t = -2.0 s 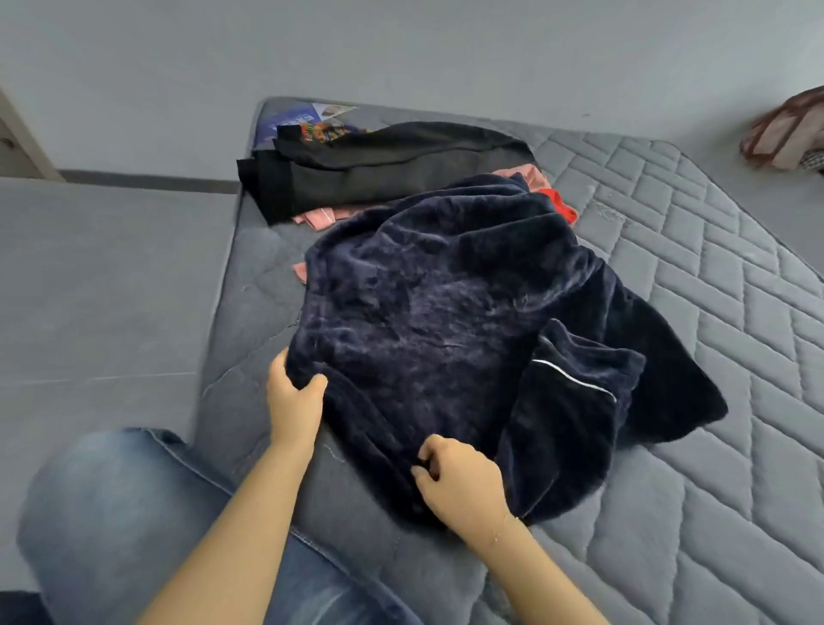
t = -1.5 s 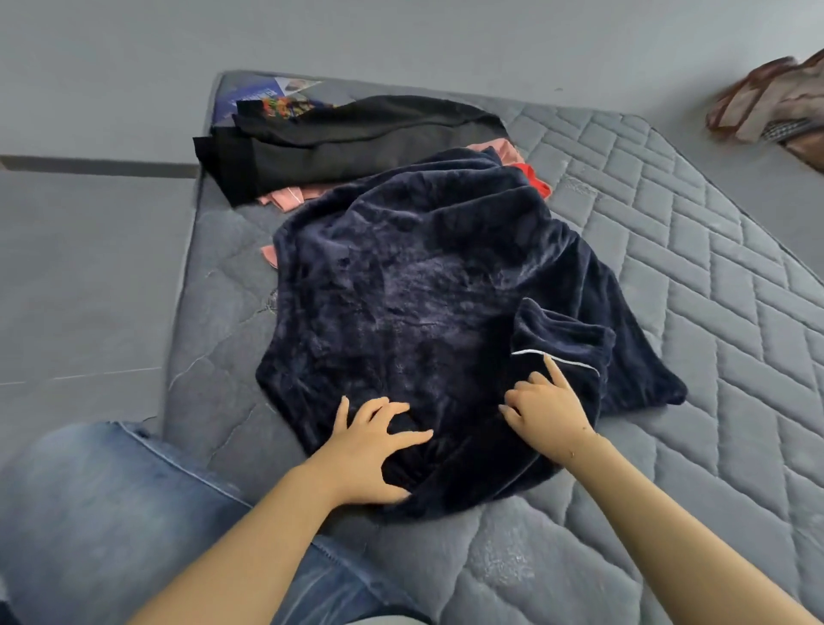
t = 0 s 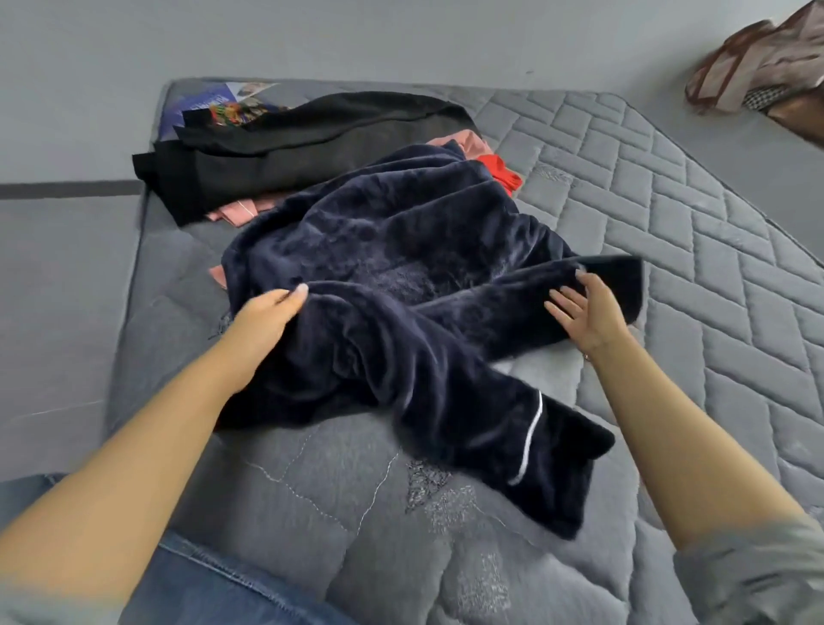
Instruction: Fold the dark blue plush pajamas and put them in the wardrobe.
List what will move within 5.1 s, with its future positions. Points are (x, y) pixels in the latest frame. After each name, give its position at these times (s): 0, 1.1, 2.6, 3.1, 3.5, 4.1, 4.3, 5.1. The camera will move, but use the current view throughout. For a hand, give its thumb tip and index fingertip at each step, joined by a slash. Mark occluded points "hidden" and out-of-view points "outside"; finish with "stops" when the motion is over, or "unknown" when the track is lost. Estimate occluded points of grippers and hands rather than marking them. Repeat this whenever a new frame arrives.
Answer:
dark blue plush pajama top: (406, 303) (404, 339) (383, 328) (386, 330) (396, 330) (395, 326) (404, 329) (408, 331)
left hand: (308, 286)/(317, 299) (190, 396)/(180, 408) (284, 409)/(277, 391) (303, 318)/(320, 326) (322, 381)/(329, 365) (379, 408)/(385, 400) (323, 348)/(308, 332) (373, 304)/(377, 280)
right hand: (574, 277)/(578, 282) (576, 399)/(586, 402) (574, 374)/(578, 360) (560, 272)/(550, 269) (596, 378)/(598, 369) (588, 348)/(606, 322) (567, 353)/(584, 317) (538, 260)/(506, 250)

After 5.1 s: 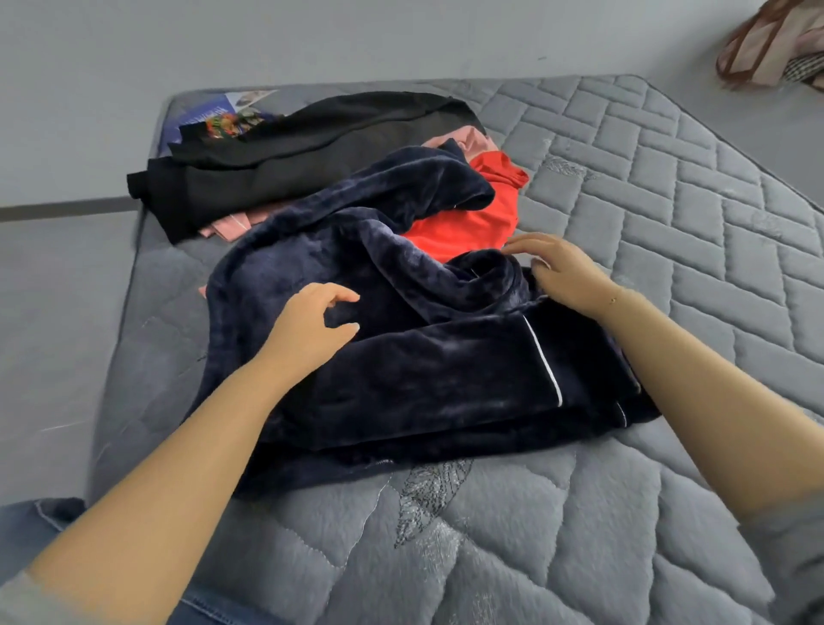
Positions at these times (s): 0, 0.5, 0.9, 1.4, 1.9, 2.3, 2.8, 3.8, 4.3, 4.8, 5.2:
dark blue plush pajama top: (399, 348) (407, 340) (421, 327) (410, 323) (415, 349) (415, 352) (382, 352) (361, 363) (383, 360) (365, 364) (383, 372)
left hand: (356, 323)/(361, 297) (392, 269)/(403, 223) (371, 226)/(370, 225) (366, 234)/(369, 226) (394, 379)/(405, 345) (371, 361)/(397, 324) (189, 352)/(214, 296) (206, 338)/(239, 318) (317, 303)/(314, 295) (235, 362)/(218, 381) (315, 400)/(307, 393)
right hand: (537, 269)/(503, 258) (504, 216)/(525, 226) (585, 226)/(607, 225) (581, 207)/(598, 206) (597, 289)/(594, 252) (596, 293)/(583, 273) (385, 316)/(375, 287) (357, 343)/(353, 315) (431, 241)/(432, 247) (471, 291)/(447, 274) (446, 267)/(427, 278)

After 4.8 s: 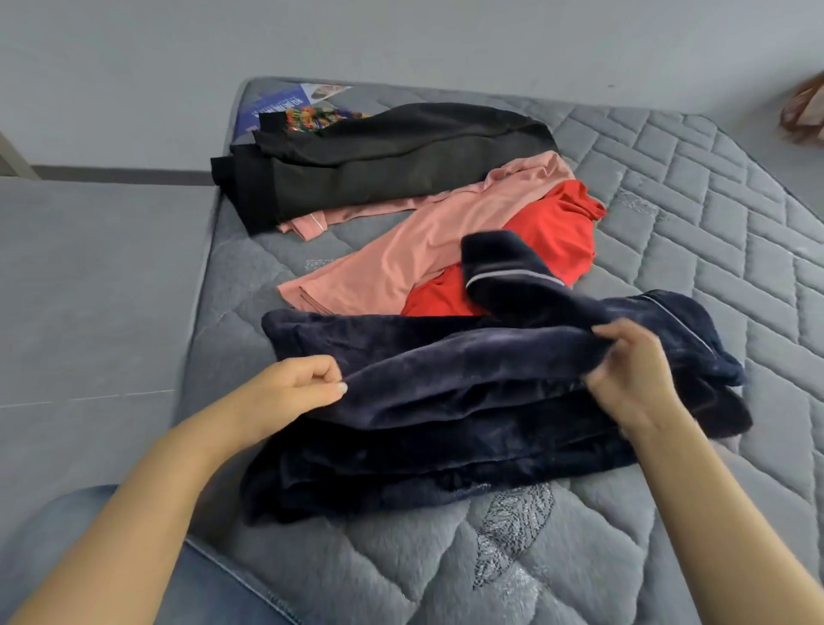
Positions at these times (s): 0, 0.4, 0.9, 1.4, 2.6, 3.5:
dark blue plush pajama top: (476, 399) (484, 406) (505, 409) (503, 403) (536, 394) (482, 361)
left hand: (352, 383)/(326, 398) (423, 432)/(406, 419) (432, 371)/(429, 362) (528, 421)/(529, 366) (406, 364)/(418, 349) (394, 305)/(377, 287)
right hand: (584, 334)/(562, 313) (556, 304)/(528, 311) (703, 329)/(697, 314) (658, 377)/(666, 384) (666, 339)/(658, 303) (577, 301)/(580, 289)

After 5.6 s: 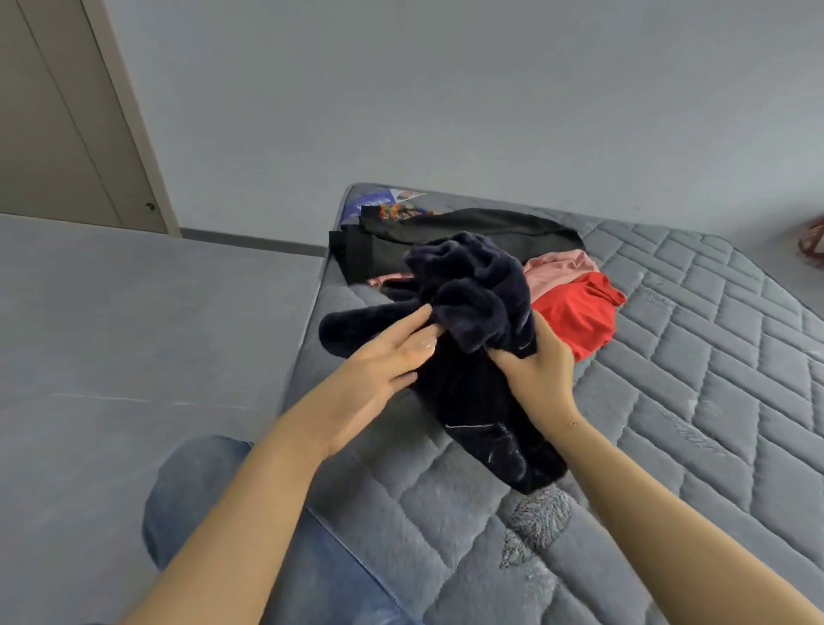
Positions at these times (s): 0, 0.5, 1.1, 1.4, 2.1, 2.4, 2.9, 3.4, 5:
dark blue plush pajama top: (470, 361) (451, 401) (455, 419) (453, 423) (447, 420) (450, 404) (451, 416) (455, 417) (438, 425)
left hand: (432, 348)/(435, 309) (408, 386)/(399, 351) (400, 430)/(392, 433) (366, 389)/(393, 405) (378, 345)/(373, 358) (386, 297)/(382, 305) (377, 389)/(388, 394) (367, 430)/(373, 445) (405, 391)/(380, 412)
right hand: (486, 344)/(498, 322) (496, 373)/(489, 385) (529, 431)/(524, 441) (526, 410)/(516, 417) (502, 361)/(498, 357) (510, 332)/(498, 341) (530, 395)/(514, 400) (531, 470)/(521, 463) (485, 394)/(465, 417)

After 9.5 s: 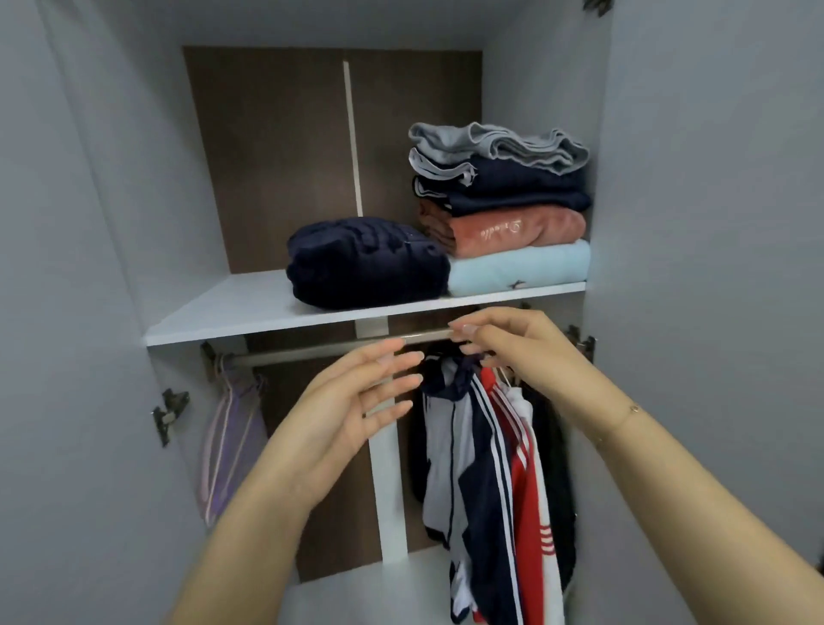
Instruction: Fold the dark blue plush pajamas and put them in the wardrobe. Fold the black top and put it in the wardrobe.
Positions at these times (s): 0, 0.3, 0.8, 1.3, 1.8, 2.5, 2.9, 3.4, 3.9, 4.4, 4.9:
left hand: (387, 362)/(402, 338) (541, 580)/(564, 533) unknown
right hand: (467, 325)/(446, 327) (693, 594)/(644, 567) unknown

